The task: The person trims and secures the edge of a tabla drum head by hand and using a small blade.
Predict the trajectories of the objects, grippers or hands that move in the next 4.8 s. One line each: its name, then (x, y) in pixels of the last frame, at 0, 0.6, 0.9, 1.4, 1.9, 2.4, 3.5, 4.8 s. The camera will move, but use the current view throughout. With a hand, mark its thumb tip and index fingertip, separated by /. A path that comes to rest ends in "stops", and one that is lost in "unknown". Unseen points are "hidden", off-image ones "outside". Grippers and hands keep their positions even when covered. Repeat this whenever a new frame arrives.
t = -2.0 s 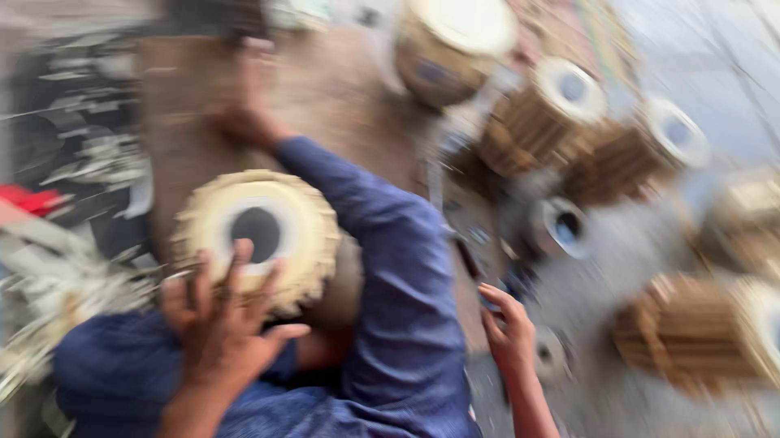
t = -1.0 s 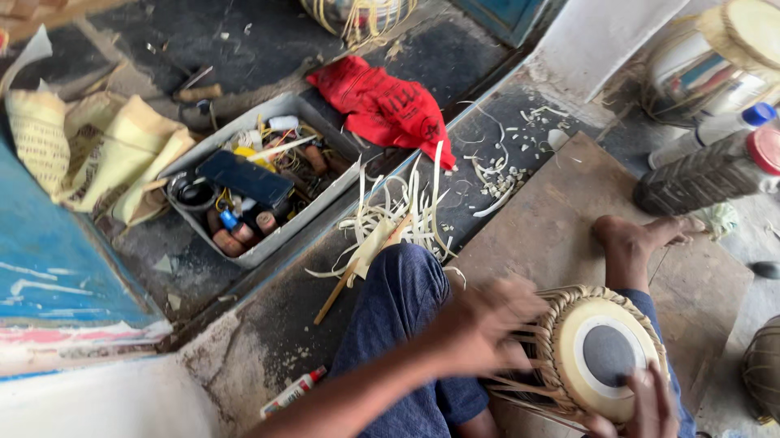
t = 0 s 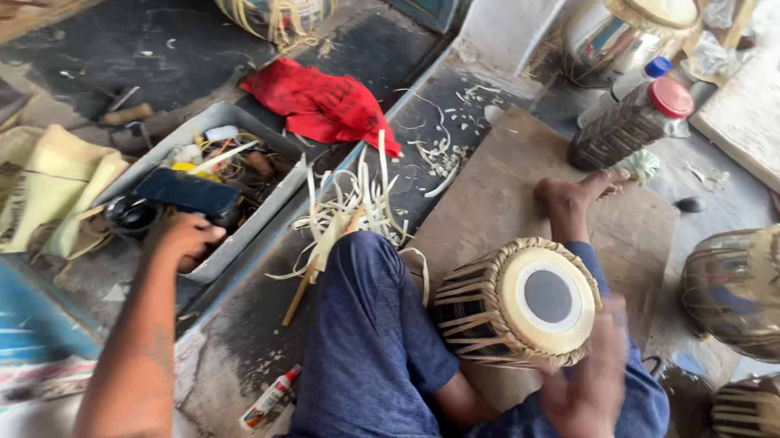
small laced tabla with cream head: (522, 304) (512, 291) (521, 295) (531, 293) (530, 287) (540, 301) (522, 298) (512, 286)
wooden tuning peg: (212, 234) (373, 270) (499, 406) (486, 317) (486, 307) (472, 291) (493, 243) (493, 243)
wooden tuning peg: (175, 245) (175, 245) (175, 245) (175, 245) (175, 245) (175, 245) hidden (472, 340)
left hand: (220, 232)/(211, 231) (352, 256)/(359, 254) (482, 373)/(473, 359) (477, 313)/(472, 306) (496, 316)/(484, 305) (482, 296)/(481, 274) (204, 249)/(184, 250) (458, 350)/(459, 327)
right hand: (499, 345)/(531, 296) (506, 348)/(529, 313) (485, 414)/(480, 373) (485, 340)/(480, 312) (501, 319)/(503, 297) (485, 312)/(487, 274) (534, 368)/(604, 327) (483, 367)/(476, 351)

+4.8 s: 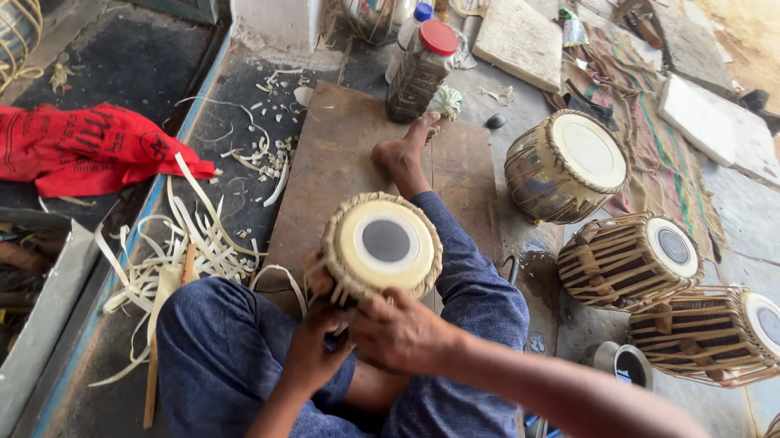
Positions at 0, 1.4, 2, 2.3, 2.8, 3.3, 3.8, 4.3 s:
small laced tabla with cream head: (378, 255) (376, 274) (394, 258) (389, 266) (386, 268) (386, 268) (386, 268) (382, 256)
wooden tuning peg: (341, 331) (314, 281) (331, 223) stops
wooden tuning peg: outside outside outside hidden hidden hidden (379, 369) hidden
left hand: (355, 338)/(348, 316) (304, 268)/(316, 264) (101, 296)/(88, 292) (68, 355)/(52, 358) (400, 332)/(394, 321) (341, 331)/(337, 315) (346, 347)/(343, 335) (343, 323)/(339, 295)
right hand: (372, 346)/(360, 335) (425, 245)/(431, 224) (397, 314)/(418, 266) (394, 338)/(401, 277) (415, 299)/(428, 252) (405, 331)/(434, 264) (383, 393)/(364, 352) (352, 326)/(344, 321)

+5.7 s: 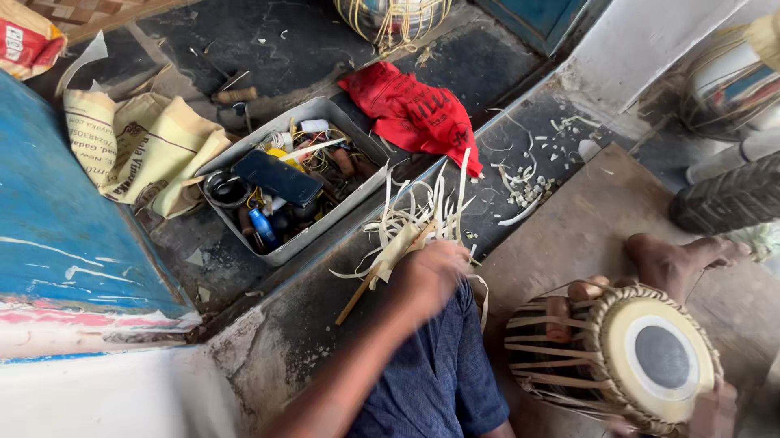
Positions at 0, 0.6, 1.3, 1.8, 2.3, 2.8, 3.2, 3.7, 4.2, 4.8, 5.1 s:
small laced tabla with cream head: (615, 359) (621, 366) (612, 353) (586, 336) (600, 345) (603, 334) (600, 328) (600, 311) (600, 322) (591, 332) (591, 332)
wooden tuning peg: (245, 221) hidden hidden outside (527, 381) (566, 339) (545, 326) (556, 314) stops
left hand: (455, 254)/(465, 258) (239, 211)/(235, 215) (269, 209)/(245, 207) (504, 367)/(498, 357) (518, 393)/(524, 365) (552, 349)/(541, 341) (532, 344)/(528, 322) (477, 372)/(473, 360) (449, 400)/(458, 398) outside (338, 149)/(326, 146)
right hand: (586, 407)/(664, 384) (617, 403)/(673, 375) (586, 405)/(648, 370) outside/(503, 411) (540, 412)/(532, 380) (578, 350)/(573, 327) (556, 372)/(616, 338) (582, 386)/(673, 359) (577, 385)/(642, 358) (611, 398)/(681, 374) (616, 415)/(690, 384)

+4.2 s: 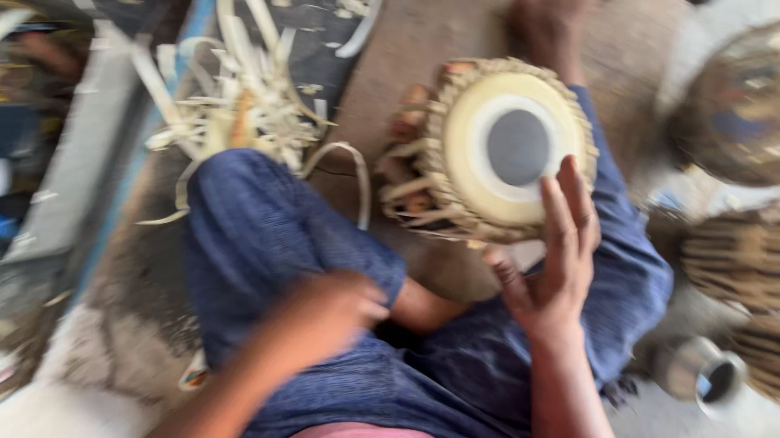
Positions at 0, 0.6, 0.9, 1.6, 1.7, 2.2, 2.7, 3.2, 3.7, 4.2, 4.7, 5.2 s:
small laced tabla with cream head: (490, 152) (488, 166) (488, 166) (488, 166) (488, 166) (477, 173) (494, 152) (498, 160) (458, 168) (462, 157) (464, 169) (457, 175)
wooden tuning peg: hidden hidden (50, 50) (376, 262) (458, 343) (461, 270) (479, 212) (448, 211) (409, 226) stops
wooden tuning peg: (51, 62) (51, 62) hidden hidden hidden hidden hidden hidden hidden (99, 62) (487, 352) (570, 327)
left hand: (359, 309)/(369, 301) (402, 341)/(408, 322) (75, 41)/(56, 43) (373, 264)/(374, 222) (430, 267)/(428, 241) (443, 260)/(445, 233) (493, 218)/(467, 197) (451, 206)/(445, 183) (182, 97)/(186, 92) (87, 50)/(88, 43) (447, 291)/(442, 253) (471, 299)/(467, 242)
right hand: (476, 247)/(543, 182) (512, 252)/(590, 183) (523, 267)/(603, 189) (444, 336)/(437, 257) (456, 335)/(432, 291) (462, 296)/(446, 268) (495, 213)/(479, 180) (464, 218)/(474, 166) (459, 258)/(537, 181) (464, 259)/(544, 185) (494, 347)/(462, 317) (535, 303)/(546, 277)

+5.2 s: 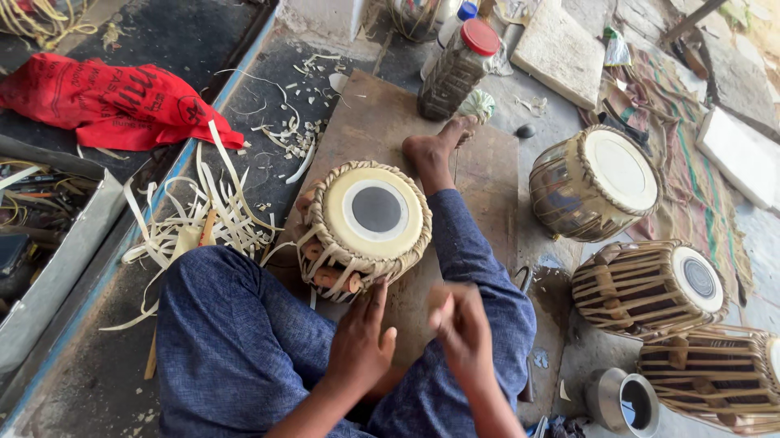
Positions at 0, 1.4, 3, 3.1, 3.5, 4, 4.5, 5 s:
small laced tabla with cream head: (364, 227) (373, 214) (355, 208) (355, 208) (355, 208) (377, 205) (384, 223) (376, 225)
wooden tuning peg: (444, 304) (363, 259) (331, 259) stops
wooden tuning peg: hidden hidden hidden hidden hidden hidden (339, 328) (423, 329)
left hand: (395, 325)/(381, 277) (385, 272)/(364, 259) (34, 201)/(35, 200) (20, 195)/(8, 199) (58, 194)/(43, 195) unknown
right hand: (434, 308)/(439, 289) (383, 258)/(365, 252) (420, 268)/(447, 212) (405, 267)/(429, 218) (425, 239)/(450, 192) (404, 255)/(424, 205) (400, 318)/(399, 274) (414, 345)/(414, 320)

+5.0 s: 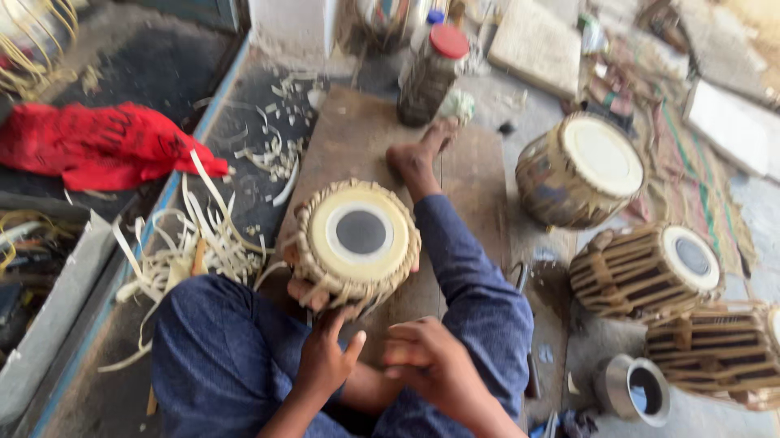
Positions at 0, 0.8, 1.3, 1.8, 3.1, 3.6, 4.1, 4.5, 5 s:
small laced tabla with cream head: (351, 247) (371, 232) (355, 224) (388, 243) hidden hidden hidden (379, 240) (375, 234)
dark blue smartphone: hidden hidden hidden hidden outside (38, 224) (39, 240) stops
wooden tuning peg: (402, 353) (340, 273) hidden hidden hidden hidden hidden hidden hidden
wooden tuning peg: hidden hidden hidden hidden outside outside outside outside (398, 333)
left hand: (361, 333)/(351, 305) (349, 274)/(337, 267) (319, 259)/(311, 247) (330, 254)/(340, 253) outside outside outside outside (360, 324)/(350, 301)
right hand: (394, 371)/(392, 344) (350, 264)/(350, 254) (335, 271)/(313, 243) (435, 215)/(437, 201) unknown

